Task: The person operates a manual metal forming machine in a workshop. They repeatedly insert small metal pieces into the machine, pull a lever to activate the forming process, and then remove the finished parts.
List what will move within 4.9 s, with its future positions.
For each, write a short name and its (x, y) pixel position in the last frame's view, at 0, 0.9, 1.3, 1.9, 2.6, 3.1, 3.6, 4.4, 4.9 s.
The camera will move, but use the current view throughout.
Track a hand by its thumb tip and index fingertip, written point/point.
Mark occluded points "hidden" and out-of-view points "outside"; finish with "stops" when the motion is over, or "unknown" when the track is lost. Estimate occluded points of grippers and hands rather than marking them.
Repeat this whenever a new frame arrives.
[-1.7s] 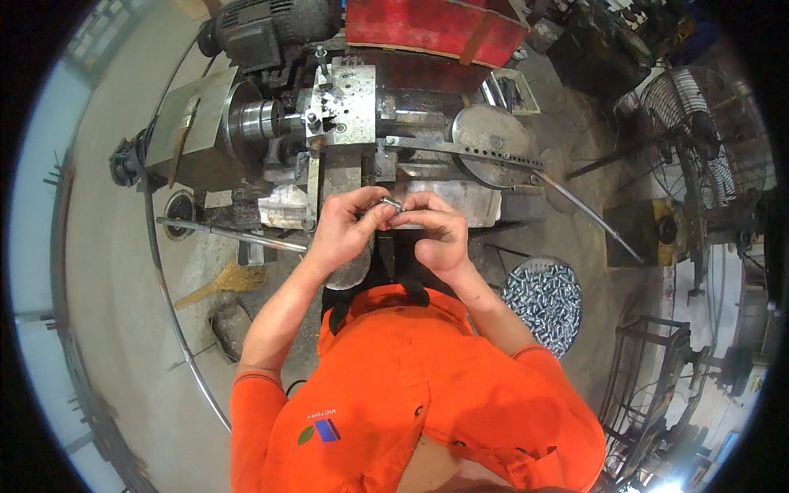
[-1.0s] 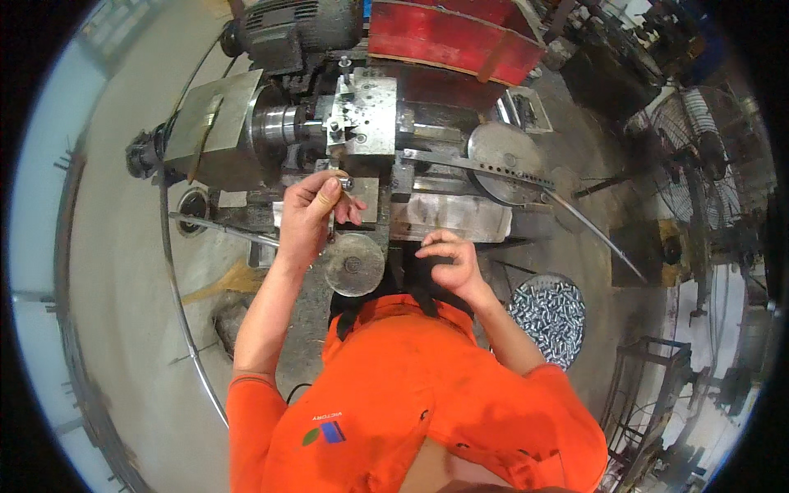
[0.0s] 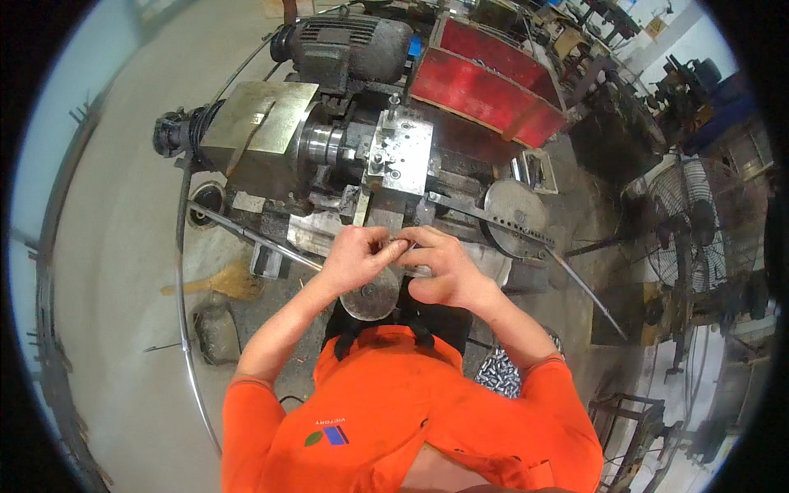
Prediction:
small shiny metal piece: (404, 245) (354, 154) hidden hidden (350, 152) stops
long curved steel clamping lever: (180, 246) (180, 246) (180, 235) (155, 205) (159, 233) stops
steel feed lever on large disc with perforated link: (587, 288) (587, 288) (587, 288) (587, 288) (587, 288) (581, 291) (521, 343) (554, 331) (582, 302)
left hand: (402, 241)/(386, 252) (175, 261)/(173, 246) (198, 317)/(192, 320) (130, 293)/(128, 291) (256, 261)/(252, 254) (212, 223)/(215, 228) (225, 216)/(225, 216) (225, 217)/(224, 218) (234, 239)/(234, 243)
right hand: (418, 281)/(404, 259) (367, 171)/(364, 164) (355, 164)/(350, 159) (361, 161)/(361, 159) (509, 245)/(509, 227) (578, 304)/(585, 296) (509, 358)/(505, 356) (545, 341)/(554, 333) (539, 311)/(566, 295)

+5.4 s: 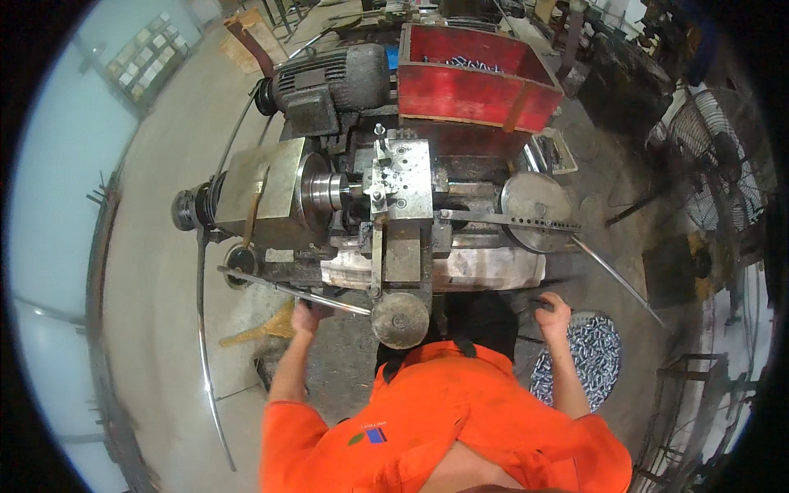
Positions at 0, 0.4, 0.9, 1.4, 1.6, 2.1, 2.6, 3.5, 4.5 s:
small shiny metal piece: (355, 191) (355, 191) (371, 167) (390, 141) (398, 130) hidden hidden hidden hidden
long curved steel clamping lever: (201, 302) (201, 302) (201, 287) (215, 287) (213, 289) (241, 276) stops
left hand: (318, 300)/(307, 305) (309, 308)/(301, 307) (198, 335)/(197, 342) (249, 346)/(235, 352) (246, 346)/(233, 353) (318, 288)/(311, 267) (334, 276)/(333, 268) (334, 270)/(329, 266) (339, 272)/(334, 267)
right hand: (542, 310)/(545, 297) (514, 253)/(511, 232) (356, 206)/(357, 196) (370, 201)/(372, 194) (402, 147)/(397, 131) (510, 222)/(500, 199) (593, 333)/(595, 331) (581, 320)/(586, 319) (576, 321)/(582, 318)

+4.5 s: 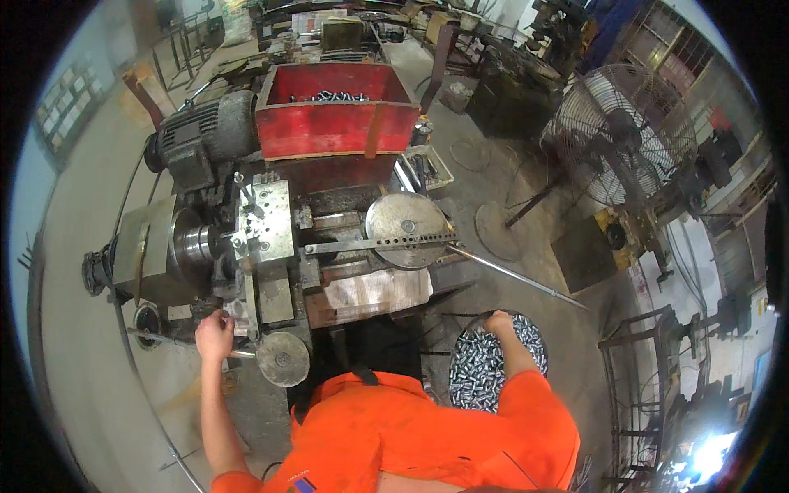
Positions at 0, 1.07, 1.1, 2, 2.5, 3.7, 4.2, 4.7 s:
small shiny metal piece: hidden (297, 297) (297, 296) (232, 233) hidden (231, 239) stops
long curved steel clamping lever: (133, 364) (133, 364) (133, 364) (133, 348) (118, 354) (118, 361) stops
steel feed lever on large disc with perforated link: (518, 276) (518, 276) (518, 276) (518, 276) hidden (518, 275) (469, 338) (456, 337)
left hand: (231, 321)/(226, 317) (295, 308)/(297, 315) (294, 308)/(295, 315) (178, 421)/(175, 428) (133, 425)/(131, 427) (184, 358)/(179, 355) (165, 329)/(168, 331) (163, 328)/(170, 335)
right hand: (486, 324)/(493, 320) (317, 333)/(294, 319) (315, 332)/(293, 319) (241, 246)/(236, 242) (240, 246)/(239, 244) (522, 284)/(524, 276) (468, 357)/(467, 356) (458, 362)/(459, 356)

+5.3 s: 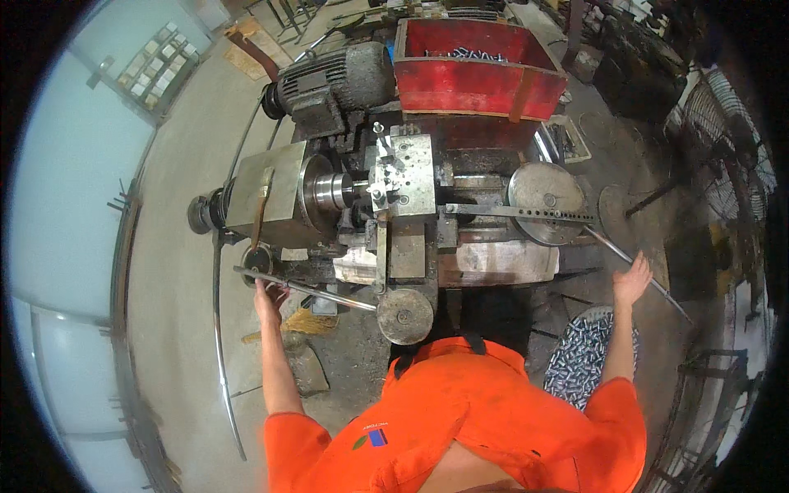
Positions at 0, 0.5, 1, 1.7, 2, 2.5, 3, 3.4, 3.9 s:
small shiny metal piece: (359, 190) (359, 190) (359, 190) (391, 126) (409, 94) (441, 42) hidden hidden hidden
long curved steel clamping lever: (217, 296) (217, 296) (217, 296) (218, 294) (228, 289) (228, 271) (228, 279) stops
left hand: (266, 276)/(278, 279) (331, 299)/(321, 303) (314, 314)/(310, 308) (230, 344)/(222, 349) (249, 342)/(243, 349) (253, 332)/(243, 335) (328, 274)/(322, 264) (330, 267)/(327, 267) (331, 269)/(330, 267)
right hand: (624, 272)/(644, 251) (616, 271)/(630, 256) (586, 233)/(590, 208) (365, 199)/(363, 196) (363, 197)/(363, 192) (446, 108)/(430, 68) (569, 273)/(567, 263) (580, 331)/(582, 329) (584, 320)/(586, 315)

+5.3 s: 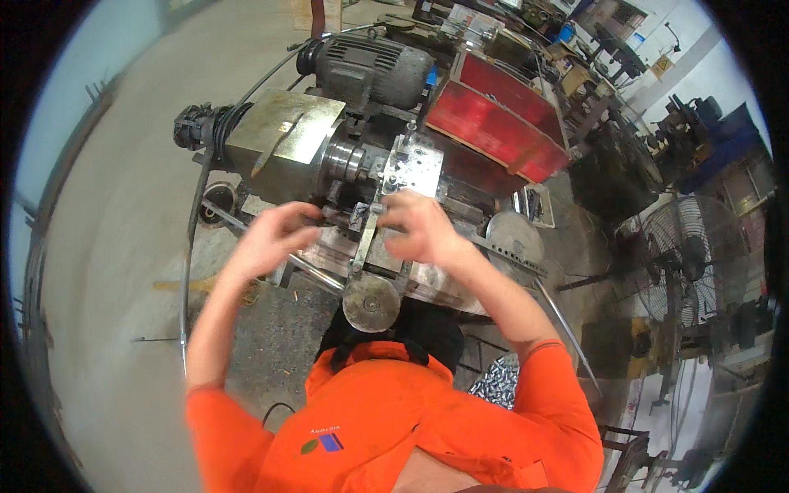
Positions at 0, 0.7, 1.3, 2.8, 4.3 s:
small shiny metal piece: (378, 208) (360, 168) (379, 167) stops
long curved steel clamping lever: (190, 240) (191, 222) (160, 205) (176, 222) (176, 222)
steel feed lever on large disc with perforated link: (570, 333) (570, 333) (570, 333) (570, 333) (503, 359)
left hand: (313, 233)/(313, 218) (194, 306)/(183, 307) (132, 275)/(128, 269) (220, 251)/(219, 249) (230, 214)/(233, 218)
right hand: (393, 240)/(385, 224) (371, 190)/(365, 181) (387, 247)/(363, 217) (508, 349)/(501, 321) (491, 382)/(499, 367)

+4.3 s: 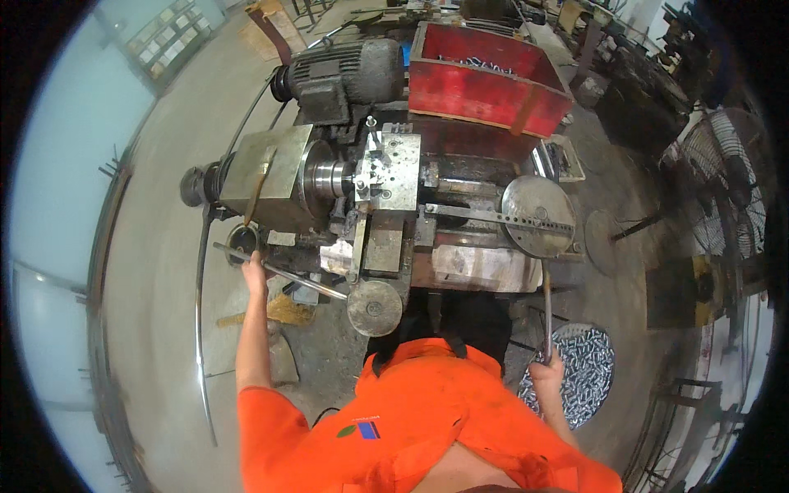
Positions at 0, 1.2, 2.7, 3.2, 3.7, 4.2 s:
long curved steel clamping lever: (201, 274) (201, 274) (216, 255) (215, 269) stops
steel feed lever on large disc with perforated link: (547, 339) (623, 293) stops
left hand: (255, 251)/(260, 252) (314, 289)/(304, 292) (233, 318)/(224, 322) (255, 295)/(247, 281) (317, 255)/(314, 255) (313, 254)/(310, 252)
right hand: (538, 365)/(547, 347) (536, 310)/(539, 293) (351, 194)/(355, 184) (467, 129)/(457, 88) (579, 334)/(582, 335) (543, 343)/(550, 342)

